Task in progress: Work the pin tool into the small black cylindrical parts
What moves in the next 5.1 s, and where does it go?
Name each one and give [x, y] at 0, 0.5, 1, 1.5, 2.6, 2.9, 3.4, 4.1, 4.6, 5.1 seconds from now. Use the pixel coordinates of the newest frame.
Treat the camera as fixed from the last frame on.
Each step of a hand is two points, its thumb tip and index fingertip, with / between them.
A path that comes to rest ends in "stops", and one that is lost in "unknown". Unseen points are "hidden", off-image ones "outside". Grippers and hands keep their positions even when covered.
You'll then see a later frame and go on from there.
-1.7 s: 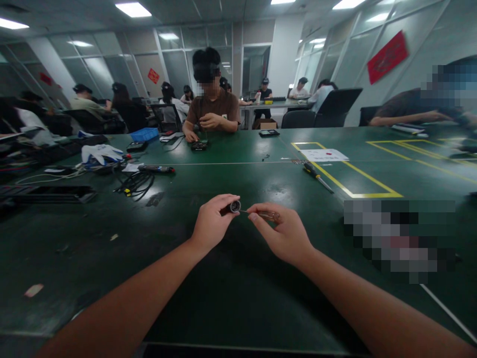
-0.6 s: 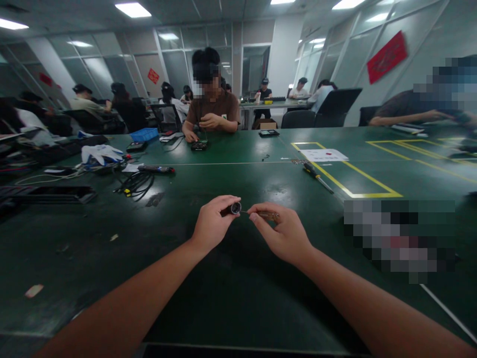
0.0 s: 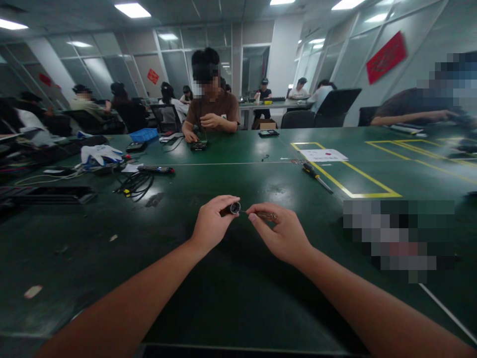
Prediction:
left hand: [236, 212]/[241, 199] [237, 212]/[241, 198] [237, 212]/[241, 199] [237, 212]/[241, 198] [238, 212]/[240, 199] [235, 210]/[241, 200] [236, 211]/[233, 202] stops

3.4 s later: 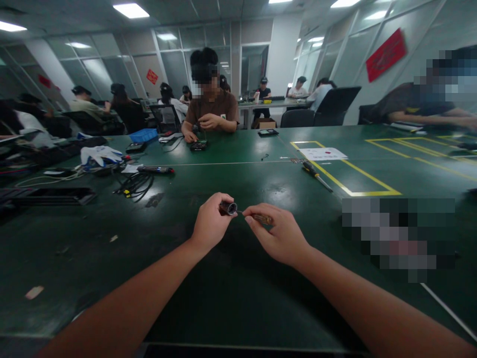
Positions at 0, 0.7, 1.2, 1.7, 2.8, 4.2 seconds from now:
small black cylindrical part with silver rim: [229, 208] [228, 207] [229, 207] [228, 206] [228, 206] [223, 200]
thin pin tool with amber handle: [256, 217] [257, 217] [256, 218] [255, 220] [253, 223] [257, 203]
left hand: [236, 211]/[233, 202] [235, 211]/[231, 201] [235, 210]/[231, 201] [235, 211]/[230, 201] [234, 211]/[230, 201] [228, 203]/[228, 189]
right hand: [250, 218]/[242, 217] [250, 218]/[243, 218] [250, 219]/[243, 219] [250, 219]/[243, 218] [246, 226]/[235, 222] [250, 208]/[250, 201]

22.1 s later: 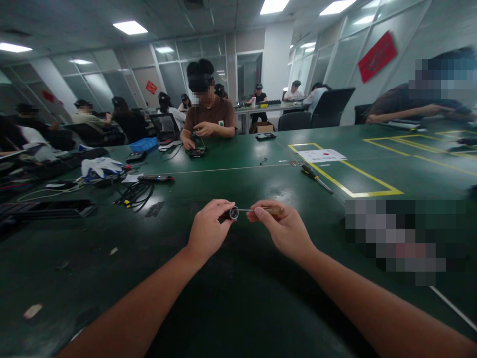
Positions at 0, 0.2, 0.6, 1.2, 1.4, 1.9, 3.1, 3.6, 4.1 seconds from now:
thin pin tool with amber handle: [262, 211] [258, 221] [256, 220] [259, 213] [259, 213] [261, 210] [261, 206] [260, 212] [256, 211]
left hand: [232, 216]/[237, 205] [234, 216]/[237, 204] [232, 218]/[239, 205] [231, 216]/[237, 204] [230, 216]/[237, 203] [231, 214]/[238, 203] [230, 213]/[233, 203] [229, 213]/[234, 203] [223, 211]/[233, 205]
right hand: [254, 209]/[250, 210] [251, 222]/[243, 221] [249, 219]/[243, 219] [252, 212]/[249, 215] [252, 213]/[248, 216] [257, 206]/[255, 208] [264, 201]/[262, 203] [256, 210]/[253, 212] [254, 208]/[251, 208]

